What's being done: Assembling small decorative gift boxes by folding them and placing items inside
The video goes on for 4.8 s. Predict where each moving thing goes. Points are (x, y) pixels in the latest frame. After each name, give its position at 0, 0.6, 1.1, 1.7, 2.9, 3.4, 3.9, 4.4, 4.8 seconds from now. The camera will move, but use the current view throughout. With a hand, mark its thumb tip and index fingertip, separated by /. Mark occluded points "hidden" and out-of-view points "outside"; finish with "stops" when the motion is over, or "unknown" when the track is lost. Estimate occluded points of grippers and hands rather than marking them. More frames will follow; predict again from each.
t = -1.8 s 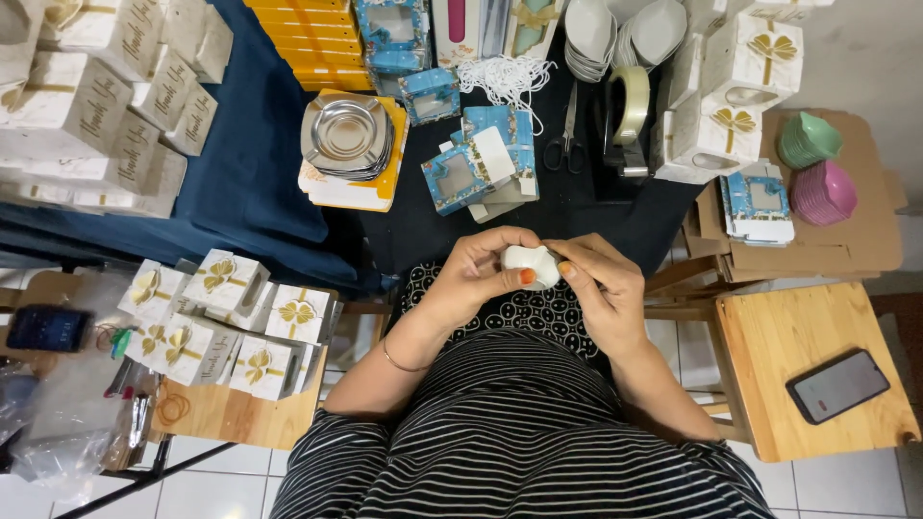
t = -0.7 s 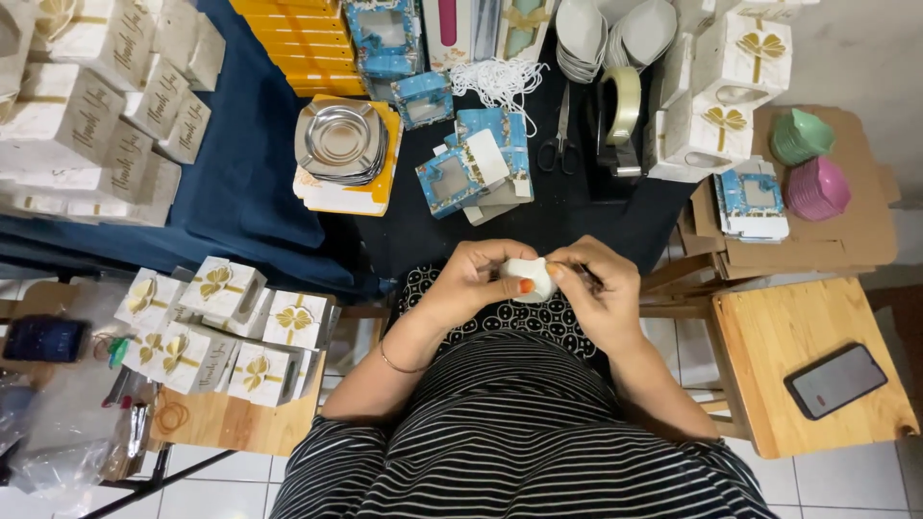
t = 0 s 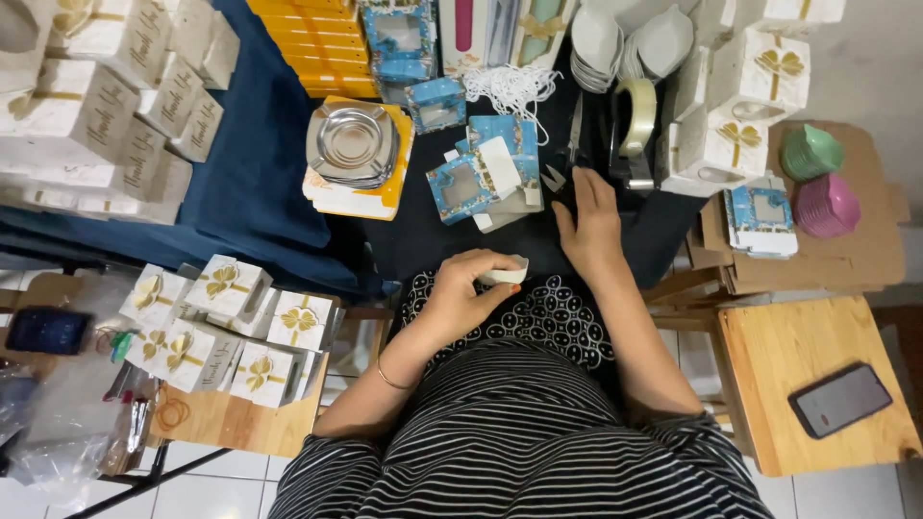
white leaf-shaped dish: (503, 271) (532, 238) (563, 228) (492, 357) (592, 247) (601, 265) (616, 279) (599, 279) (575, 281)
blue window gift box: (472, 180) (472, 180) (474, 182) (479, 216) (520, 250) (524, 274) (532, 274) stops
left hand: (517, 286)/(524, 268) (507, 251)/(491, 192) (470, 219)/(442, 147) (476, 264)/(447, 171) (517, 293)/(479, 206) (518, 318)/(494, 228) (523, 314)/(501, 227) (521, 319)/(513, 224) (523, 323)/(516, 228)
right hand: (561, 199)/(575, 169) (563, 244)/(557, 220) (581, 233)/(589, 207) (501, 352)/(486, 318) (642, 238)/(621, 221) (647, 244)/(640, 237) (648, 249)/(641, 241) (642, 241)/(621, 240) (620, 248)/(613, 252)

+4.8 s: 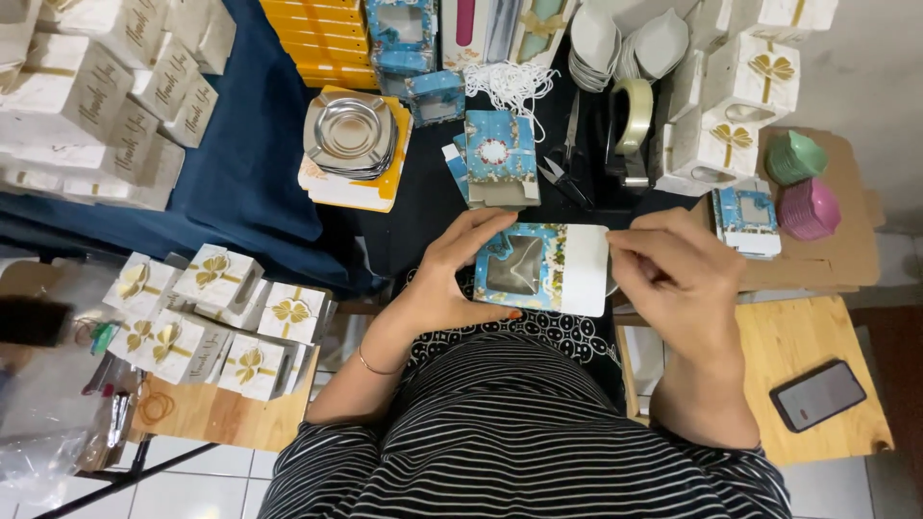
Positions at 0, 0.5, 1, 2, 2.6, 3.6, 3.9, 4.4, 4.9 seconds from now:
white leaf-shaped dish: (574, 268) (528, 263) (523, 262) hidden (514, 273) (498, 238) (497, 240) (503, 238) (509, 243)
blue window gift box: (534, 267) (538, 262) (540, 260) (522, 270) (508, 270) (498, 261) (498, 258) (502, 256) (507, 253)
left hand: (522, 310)/(516, 216) (527, 307)/(509, 211) (534, 309)/(512, 211) (492, 233)/(522, 224) (515, 242)/(538, 242) (483, 240)/(500, 216) (486, 242)/(498, 221) (495, 254)/(483, 201) (514, 264)/(487, 193)
right hand: (619, 236)/(612, 240) (626, 255)/(633, 232) (606, 309)/(634, 233) (506, 296)/(524, 261) (520, 241)/(519, 220) (504, 248)/(516, 235) (503, 256)/(515, 231) (542, 228)/(548, 214) (548, 219)/(515, 211)

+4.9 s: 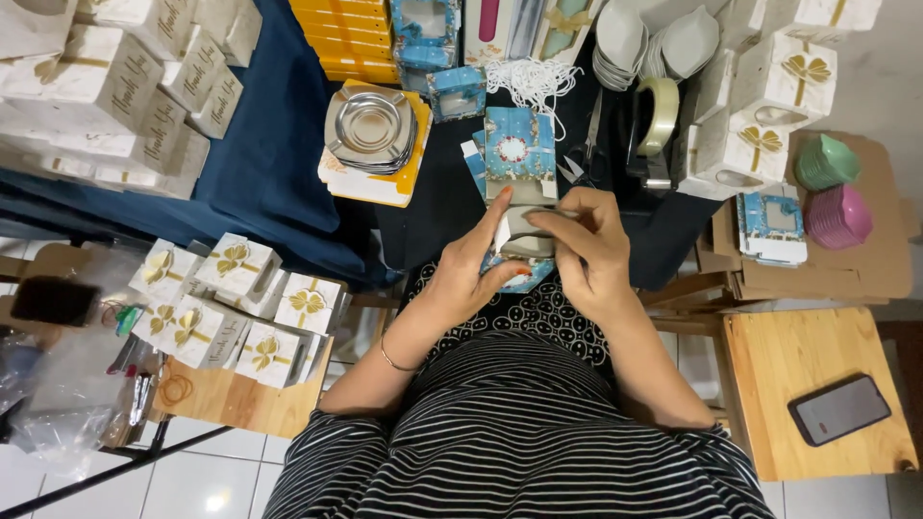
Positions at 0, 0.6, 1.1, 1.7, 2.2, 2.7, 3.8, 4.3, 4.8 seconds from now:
white leaf-shaped dish: (525, 245) (527, 245) (534, 266) (529, 261) hidden hidden hidden hidden hidden
blue window gift box: (522, 255) (520, 256) (525, 278) (527, 271) (514, 228) (521, 225) (514, 220) (518, 220) (521, 223)
left hand: (529, 266)/(504, 194) (514, 259)/(503, 238) (517, 268)/(524, 234) (519, 271)/(520, 238) (502, 220)/(511, 210) (505, 225)/(516, 209) (506, 223)/(513, 215) (507, 216)/(510, 211) (519, 223)/(522, 223)
right hand: (565, 223)/(532, 213) (558, 235)/(552, 212) (575, 234)/(561, 227) (556, 250)/(556, 250) (532, 228)/(535, 220) (534, 223)/(546, 205) (526, 208)/(515, 205) (546, 221)/(539, 210) (546, 219)/(537, 216)

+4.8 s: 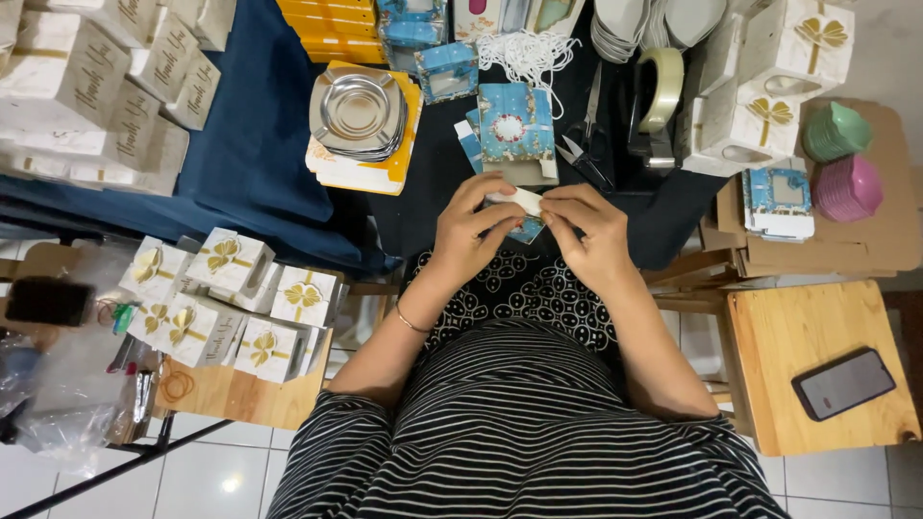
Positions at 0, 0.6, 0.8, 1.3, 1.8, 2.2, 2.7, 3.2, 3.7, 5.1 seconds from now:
blue window gift box: (521, 212) (521, 213) (524, 215) (517, 215) (517, 217) (498, 200) (495, 208) (437, 87) (447, 71) (447, 71)
blue window gift box: (515, 131) (515, 131) (515, 131) (515, 131) (515, 131) (515, 131) (515, 131) (515, 131) (512, 115) (519, 160)
flat blue box blanks: (469, 141) (469, 141) (469, 141) (469, 141) (469, 141) (469, 141) (469, 141) (469, 141) (469, 141) (510, 206)
left hand: (518, 212)/(522, 212) (516, 209)/(522, 209) (518, 213)/(522, 202) (516, 216)/(516, 206) (515, 217)/(519, 205) (499, 233)/(490, 180) (468, 219)/(462, 174) (436, 187)/(435, 157) (446, 122)/(437, 86) (487, 164)/(484, 123)
right hand: (547, 207)/(537, 205) (542, 216)/(537, 202) (537, 221)/(537, 206) (533, 224)/(532, 209) (534, 222)/(534, 210) (496, 231)/(509, 203) (512, 219)/(520, 195) (455, 103)/(456, 73) (524, 106)/(529, 90) (574, 161)/(572, 131)

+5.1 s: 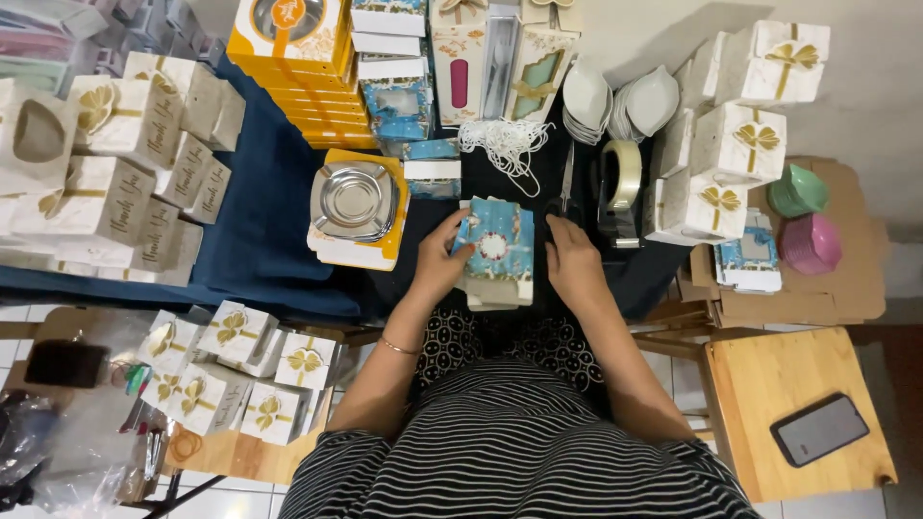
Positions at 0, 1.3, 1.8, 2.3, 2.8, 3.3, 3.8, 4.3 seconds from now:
blue window gift box: (499, 247) (510, 234) (517, 233) (531, 223) (505, 250) (507, 266) (532, 265) (537, 281)
flat blue box blanks: (492, 288) hidden (527, 215) stops
left hand: (471, 245)/(468, 208) (456, 252)/(461, 236) (488, 228)/(485, 197) (509, 217)/(496, 180) (472, 224)/(485, 194) (475, 202)/(518, 205) (519, 249)/(502, 206) (508, 245)/(530, 232)
right hand: (550, 241)/(547, 215) (536, 248)/(556, 208) (536, 252)/(545, 218) (559, 230)/(554, 216) (532, 274)/(534, 217) (541, 257)/(541, 217) (553, 233)/(566, 227) (574, 235)/(554, 242)

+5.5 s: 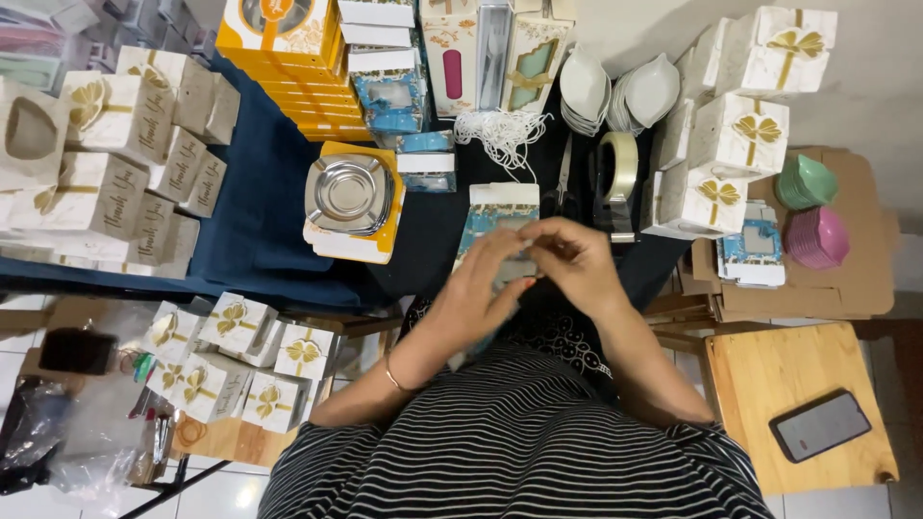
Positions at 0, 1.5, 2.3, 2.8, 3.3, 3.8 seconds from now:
left hand: (536, 281)/(527, 244) (522, 304)/(508, 242) (525, 295)/(518, 248) (530, 292)/(521, 228) (534, 278)/(514, 210) (520, 258)/(507, 212)
right hand: (526, 249)/(519, 230) (534, 276)/(534, 264) (535, 253)/(522, 230) (530, 251)/(522, 235) (543, 249)/(538, 240) (556, 249)/(553, 235)

